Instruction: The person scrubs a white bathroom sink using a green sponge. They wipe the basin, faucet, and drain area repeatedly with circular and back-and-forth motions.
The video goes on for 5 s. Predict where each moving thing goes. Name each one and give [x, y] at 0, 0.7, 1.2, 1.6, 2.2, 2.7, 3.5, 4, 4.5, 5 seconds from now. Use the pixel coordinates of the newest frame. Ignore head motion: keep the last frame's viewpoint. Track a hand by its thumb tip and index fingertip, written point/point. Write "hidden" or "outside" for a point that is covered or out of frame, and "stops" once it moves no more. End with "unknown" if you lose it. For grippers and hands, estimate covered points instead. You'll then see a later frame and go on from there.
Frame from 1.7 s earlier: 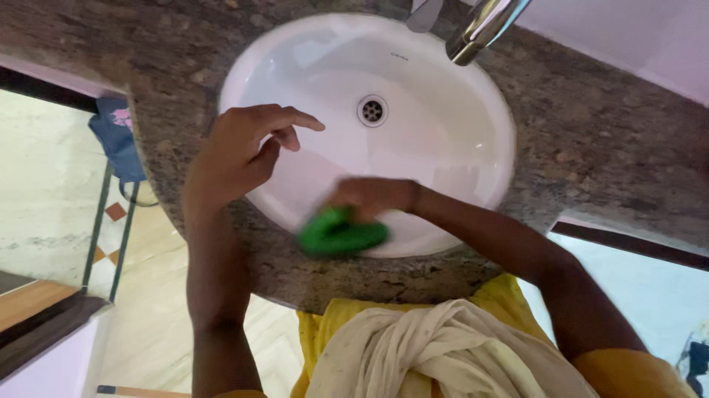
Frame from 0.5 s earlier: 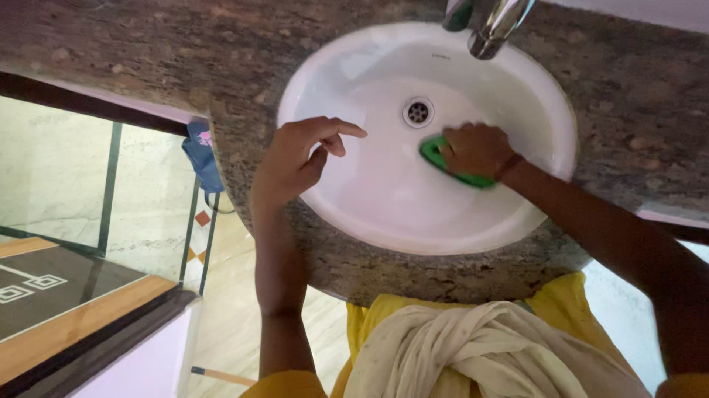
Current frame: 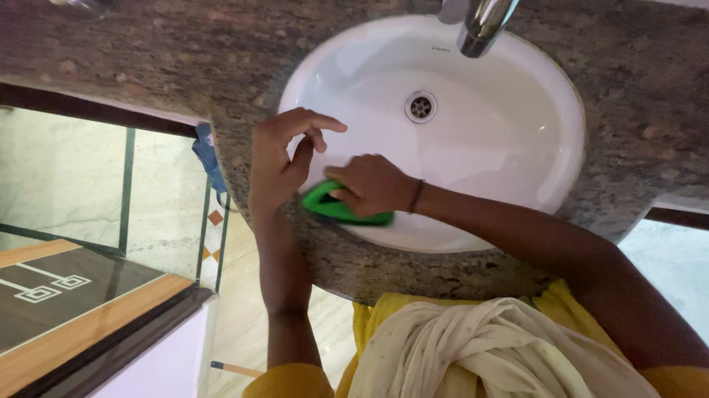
green scrub sponge with handle: [343, 206] [521, 107] [357, 197] [378, 56] [458, 151] [361, 200] [347, 177] [460, 188] [339, 200] [437, 153]
left hand: [301, 148]/[337, 126] [309, 156]/[348, 131] [315, 160]/[355, 138] [318, 162]/[358, 141] [322, 161]/[364, 143] [329, 174]/[378, 156] [335, 165]/[382, 148] [327, 160]/[376, 147] [313, 157]/[350, 141] [307, 154]/[349, 139]
right hand: [336, 195]/[342, 183] [491, 140]/[494, 130] [346, 179]/[339, 169] [373, 99]/[369, 88] [437, 148]/[444, 137] [362, 188]/[348, 178] [328, 169]/[336, 160] [454, 183]/[450, 171] [327, 169]/[317, 162] [433, 142]/[441, 134]

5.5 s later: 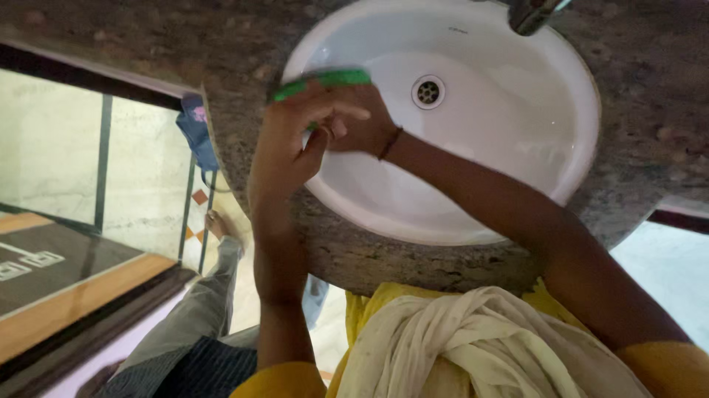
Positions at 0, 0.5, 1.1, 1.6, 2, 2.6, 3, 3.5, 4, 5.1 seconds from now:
green scrub sponge with handle: [321, 86] [566, 91] [351, 55] [510, 72] [439, 206] [412, 180] [344, 121] [394, 203] [460, 141] [342, 129]
left hand: [314, 131]/[359, 108] [325, 138]/[371, 118] [324, 141]/[374, 112] [321, 152]/[364, 135] [344, 150]/[385, 139] [390, 181]/[405, 151] [323, 129]/[324, 105] [366, 201]/[389, 180] [424, 158]/[432, 136] [321, 131]/[333, 115]
right hand: [310, 123]/[318, 110] [522, 116]/[538, 97] [357, 114]/[347, 89] [462, 129]/[470, 117] [432, 201]/[427, 184] [445, 169]/[442, 156] [487, 136]/[478, 118] [504, 118]/[494, 102] [498, 115]/[490, 102] [500, 113]/[488, 105]

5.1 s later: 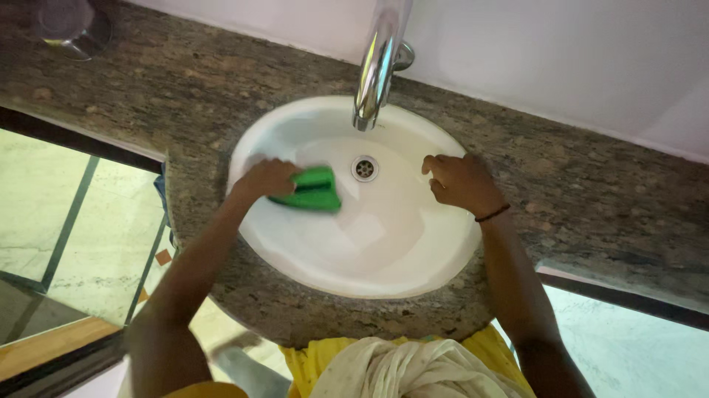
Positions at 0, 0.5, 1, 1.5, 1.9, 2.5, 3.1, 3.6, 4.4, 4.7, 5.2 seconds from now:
green scrub sponge with handle: [307, 189] [352, 258] [372, 187] [408, 223] [408, 223] [408, 223] [408, 223] [408, 223] [356, 175] [353, 271] [315, 181]
left hand: [288, 189]/[300, 176] [331, 247]/[351, 235] [347, 199]/[364, 171] [369, 310]/[457, 287] [346, 343]/[408, 329] [341, 338]/[375, 325] [306, 300]/[315, 277] [282, 231]/[282, 202] [292, 158]/[318, 131] [289, 155]/[316, 130] [291, 157]/[321, 135]
right hand: [438, 180]/[429, 174] [435, 178]/[427, 171] [440, 183]/[432, 174] outside outside outside outside/[560, 395] [452, 323]/[426, 290] [360, 173]/[368, 146] [354, 250]/[341, 226] [322, 168]/[329, 153]

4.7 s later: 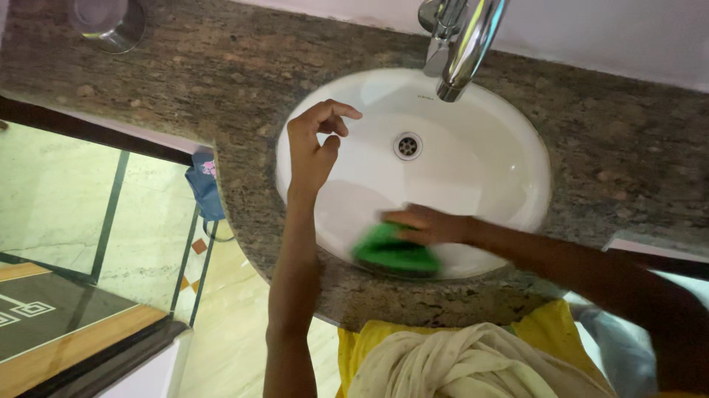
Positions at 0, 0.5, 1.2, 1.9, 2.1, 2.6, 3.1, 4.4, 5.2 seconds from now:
green scrub sponge with handle: [395, 251] [350, 167] [353, 162] [363, 153] [342, 228] [332, 108] [528, 233] [315, 202] [398, 204]
left hand: [329, 145]/[353, 118] [331, 147]/[359, 123] [333, 153]/[366, 130] [316, 154]/[348, 128] [310, 150]/[344, 124] [311, 151]/[342, 126] [308, 149]/[340, 125] [297, 142]/[328, 123] [293, 139]/[321, 124]
right hand: [395, 231]/[380, 209] [356, 153]/[362, 137] [349, 157]/[351, 147] [367, 149]/[364, 128] [347, 205]/[332, 194] [329, 137]/[324, 120] [509, 221]/[515, 210] [304, 184]/[294, 163] [395, 235]/[394, 228]

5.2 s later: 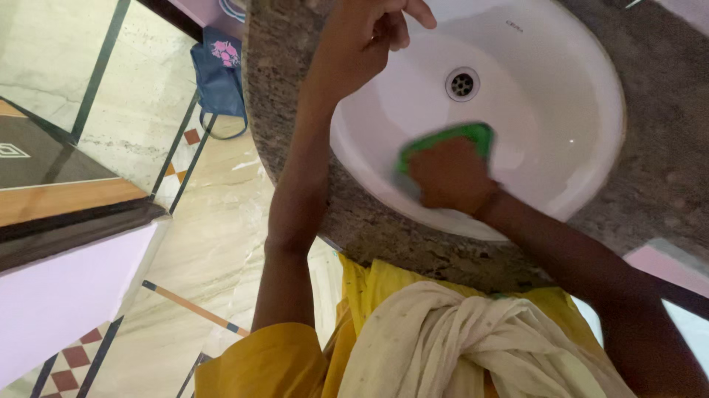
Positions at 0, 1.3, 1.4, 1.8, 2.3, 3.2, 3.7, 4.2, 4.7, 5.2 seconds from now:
green scrub sponge with handle: [445, 155] [437, 176] [436, 174] [393, 165] [480, 205] [511, 169] [379, 144] [462, 77] [463, 194] [517, 142]
left hand: [372, 34]/[420, 23] [387, 48]/[429, 41] [386, 51]/[431, 42] [390, 53]/[431, 42] [389, 65]/[438, 52] [397, 66]/[443, 56] [400, 67]/[444, 57] [393, 69]/[437, 55] [403, 70]/[440, 61] [400, 194]/[414, 181]
right hand: [434, 188]/[434, 179] [410, 222]/[411, 207] [416, 206]/[417, 189] [398, 194]/[391, 166] [488, 198]/[466, 178] [518, 156]/[506, 143] [383, 108]/[373, 98] [448, 65]/[459, 53] [463, 172]/[460, 157] [529, 142]/[533, 118]

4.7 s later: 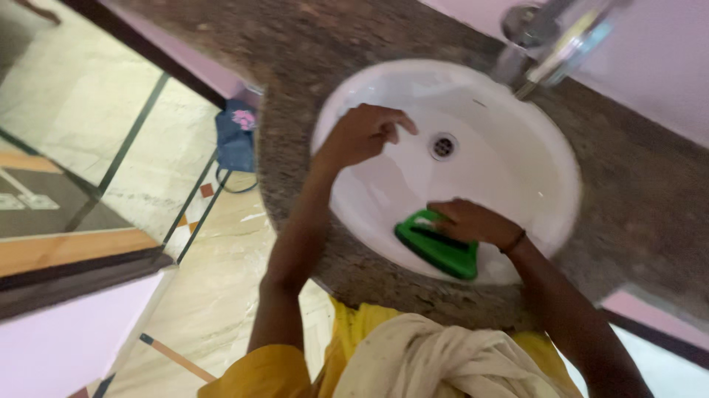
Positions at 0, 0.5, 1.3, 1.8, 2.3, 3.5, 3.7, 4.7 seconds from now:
green scrub sponge with handle: [438, 244] [480, 199] [474, 201] [458, 201] [402, 134] [357, 217] [352, 161] [437, 149]
left hand: [379, 138]/[408, 133] [379, 242]/[392, 231] [384, 237]/[412, 246] [425, 214]/[448, 193] [380, 145]/[385, 132] [337, 203]/[359, 195] [339, 158]/[344, 139] [419, 176]/[421, 151]
right hand: [436, 224]/[434, 211] [490, 200]/[492, 180] [494, 202]/[487, 184] [507, 200]/[482, 179] [570, 185]/[559, 157] [567, 189]/[552, 171] stops

